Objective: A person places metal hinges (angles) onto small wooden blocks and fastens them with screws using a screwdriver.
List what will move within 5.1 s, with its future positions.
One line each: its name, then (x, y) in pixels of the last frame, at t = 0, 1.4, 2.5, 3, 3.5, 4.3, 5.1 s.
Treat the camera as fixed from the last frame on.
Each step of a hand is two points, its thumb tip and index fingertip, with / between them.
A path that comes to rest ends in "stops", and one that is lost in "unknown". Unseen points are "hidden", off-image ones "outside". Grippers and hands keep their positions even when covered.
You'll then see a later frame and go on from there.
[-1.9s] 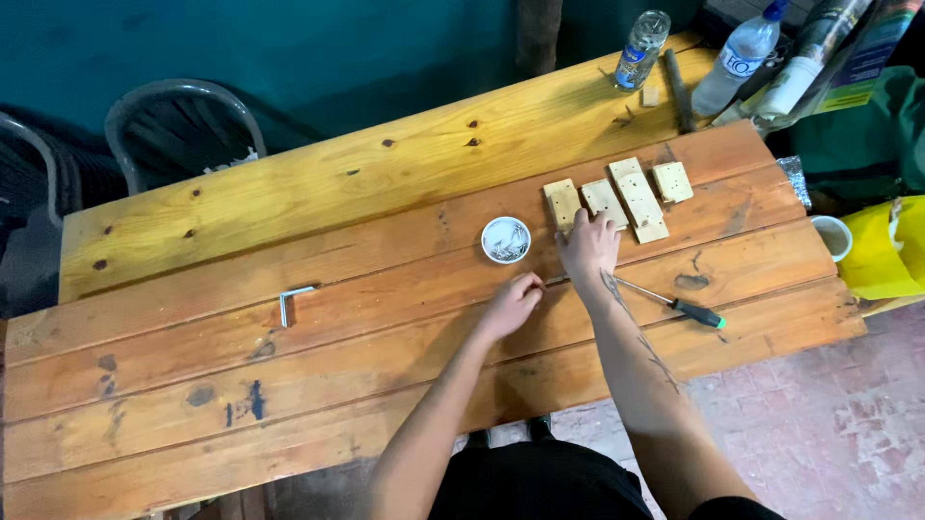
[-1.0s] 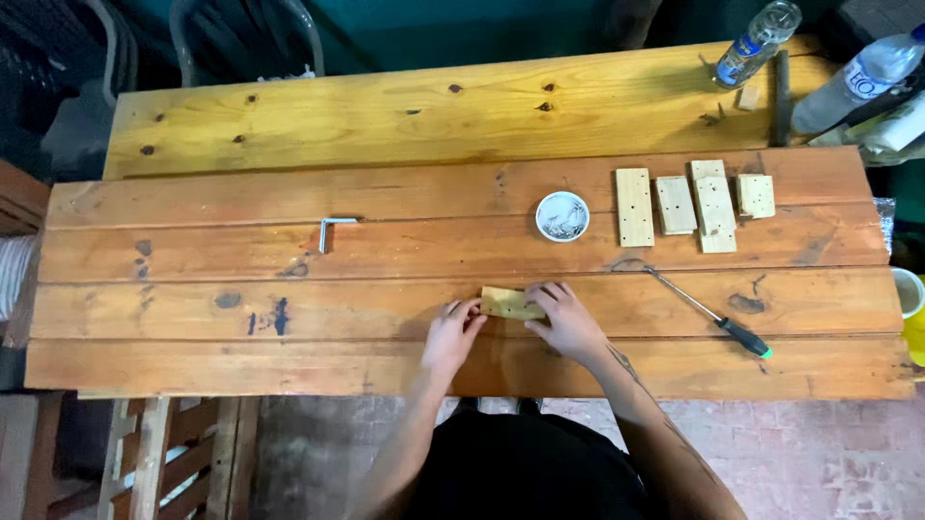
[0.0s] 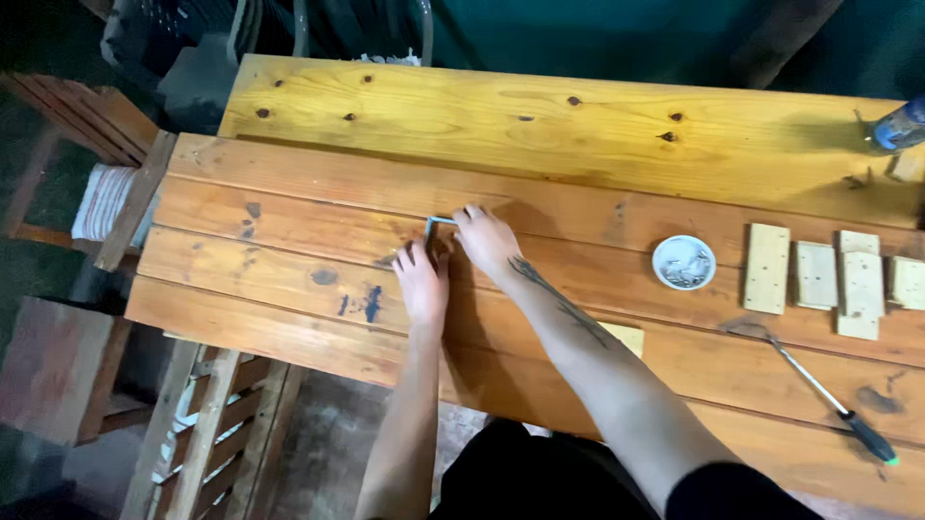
metal angle bracket: (435, 222) (597, 347) stops
left hand: (443, 257)/(422, 245) (572, 347)/(574, 334) (573, 346)/(571, 331) (573, 338)/(570, 325) (577, 357)/(563, 353) (595, 360)/(591, 339) (591, 356)/(590, 343)
right hand: (459, 238)/(457, 222) (600, 351)/(607, 343) (603, 351)/(606, 343) (602, 346)/(609, 338) (602, 347)/(611, 340) (603, 348)/(611, 341) (674, 260)/(672, 265)

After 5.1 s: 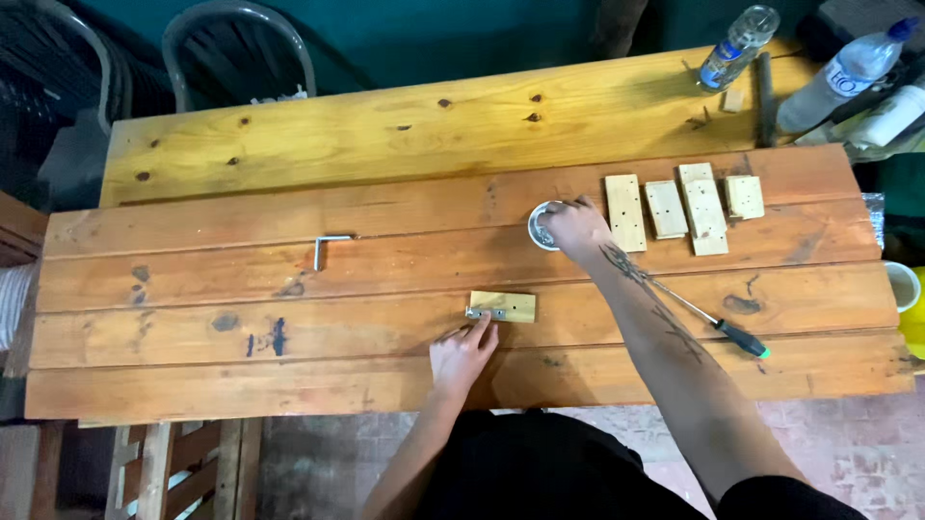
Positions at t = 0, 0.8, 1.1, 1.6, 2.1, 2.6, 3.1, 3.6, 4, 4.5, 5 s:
metal angle bracket: (484, 313) (482, 313) (482, 315) (483, 312) (486, 288) (488, 280) stops
screwdriver with black and green handle: (717, 324) (717, 324) (717, 324) (717, 324) (717, 324) (717, 324) (717, 324) (708, 320) (705, 315) (510, 285) (499, 279)
small metal screw: hidden (500, 311) (498, 312) (496, 311) (495, 302) (495, 293) stops
left hand: (492, 330)/(487, 318) (488, 327)/(488, 322) (487, 328)/(486, 327) (489, 331)/(485, 331) (480, 303)/(487, 296) (492, 308)/(494, 295) (495, 304)/(495, 296) (498, 303)/(499, 298) (494, 306)/(495, 298) (496, 301)/(494, 292) (495, 299)/(493, 290)
right hand: (552, 225)/(551, 230) (508, 310)/(500, 310) (502, 306)/(501, 309) (501, 312)/(503, 311) (499, 307)/(503, 302) (498, 298)/(501, 292) (500, 301)/(506, 296) (707, 343)/(720, 317) (711, 335)/(725, 315) (512, 288)/(515, 260) (496, 280)/(497, 252)

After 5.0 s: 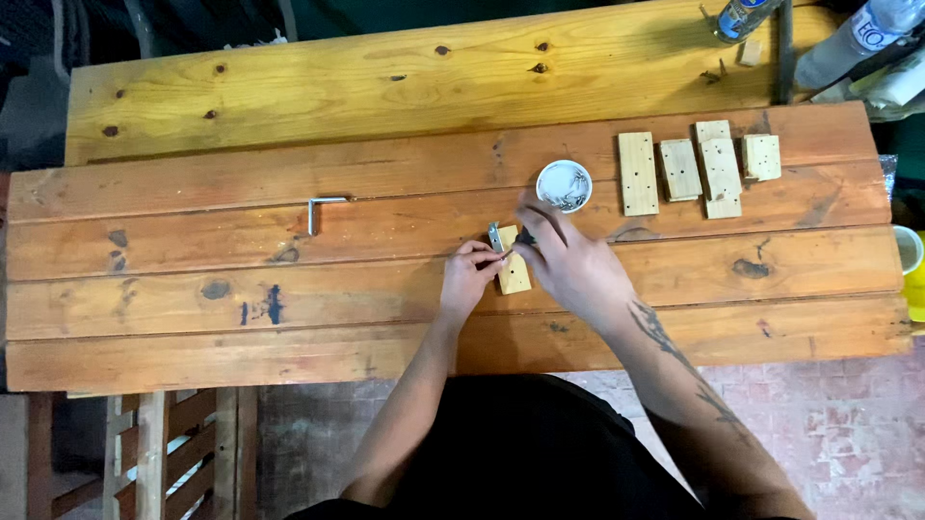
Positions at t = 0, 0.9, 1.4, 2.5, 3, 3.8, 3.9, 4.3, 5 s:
right hand: (518, 241)/(521, 210) (504, 229)/(543, 223) (514, 243)/(535, 233) (536, 239)/(514, 245) (537, 230)/(525, 237) (524, 242)/(515, 258) (529, 241)/(525, 259) (533, 234)/(537, 247) (528, 236)/(534, 247)

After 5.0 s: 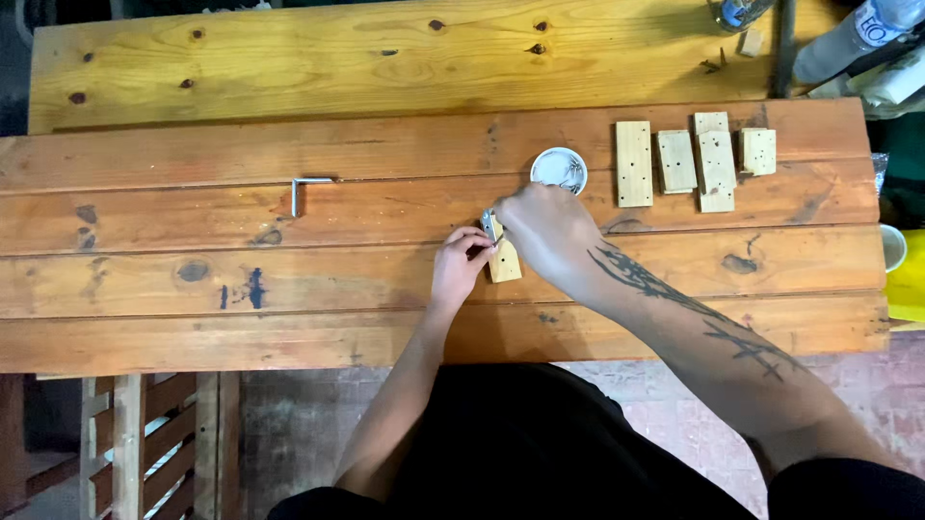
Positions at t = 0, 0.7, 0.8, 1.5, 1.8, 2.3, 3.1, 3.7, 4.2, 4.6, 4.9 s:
wooden block with drilled holes: (502, 251) (502, 251) (502, 251) (502, 251) (502, 251) (502, 251) (526, 251) (517, 246) (515, 247) (514, 253) (512, 254)
small metal screw: hidden hidden hidden hidden hidden hidden hidden hidden (528, 207) (496, 228) (494, 227)
left hand: (496, 250)/(491, 245) (492, 252)/(486, 246) (491, 252)/(486, 246) (494, 251)/(491, 243) (491, 252)/(483, 238) (503, 248)/(495, 242) (527, 274)/(485, 206) (519, 275)/(486, 211) stops
right hand: (525, 226)/(530, 239) (524, 225)/(525, 246) (523, 223)/(524, 245) (506, 227)/(517, 236) (495, 240)/(511, 249) (518, 234)/(533, 235) (597, 214)/(603, 194) (559, 179)/(554, 185) (537, 210)/(531, 207) (503, 230)/(497, 225) (494, 231)/(493, 223)

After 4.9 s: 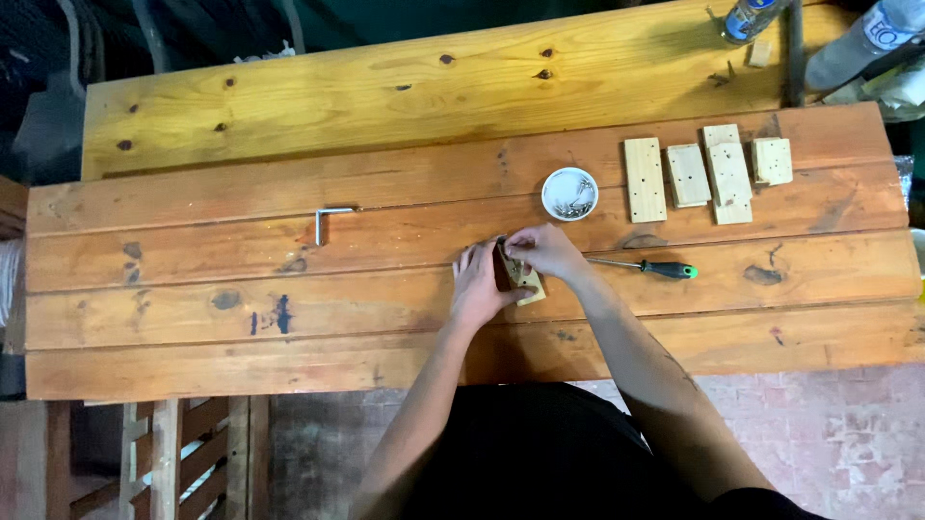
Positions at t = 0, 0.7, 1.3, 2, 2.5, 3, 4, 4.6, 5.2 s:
screwdriver with black and green handle: (640, 266) (640, 266) (637, 270) (530, 234) (530, 236) (529, 229) (522, 240) (529, 234) (535, 228)
left hand: (530, 296)/(497, 239) (509, 255)/(506, 250) stops
right hand: (507, 255)/(507, 247) (504, 257)/(516, 257) (672, 292)/(677, 268) (536, 237)/(539, 214) (533, 237)/(543, 213) (523, 228)/(537, 202) (514, 234)/(549, 218) (515, 244)/(522, 239) (543, 228)/(549, 219)

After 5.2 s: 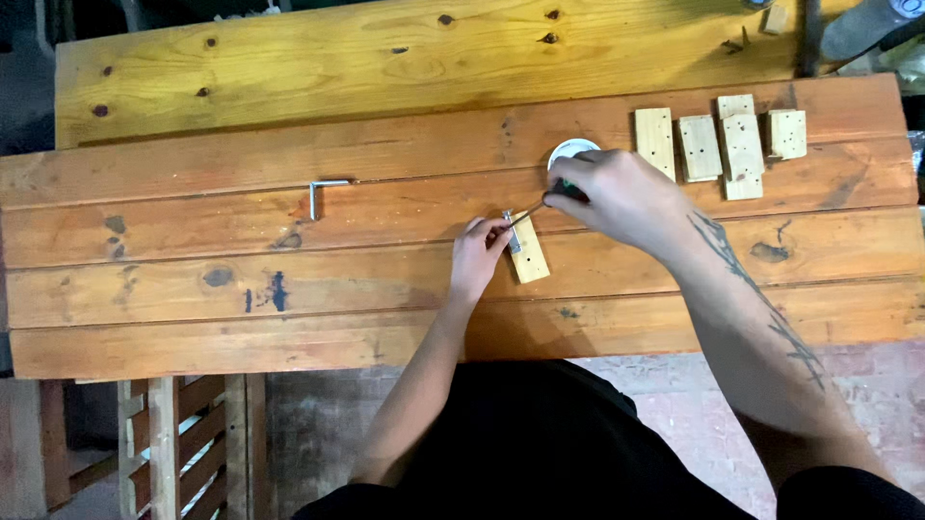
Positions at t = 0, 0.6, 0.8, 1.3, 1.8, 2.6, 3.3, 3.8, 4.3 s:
screwdriver with black and green handle: (546, 199) (533, 193) (530, 197) (522, 208) (527, 201) (534, 189) (536, 200) (537, 207) (520, 221)
right hand: (554, 199)/(561, 189) (522, 204)/(548, 190) (516, 199)/(531, 171) (523, 201)/(541, 200) (552, 206)/(534, 216) (533, 196)/(549, 186) (533, 188)/(548, 214) (549, 206)/(562, 208) (534, 209)/(556, 202)

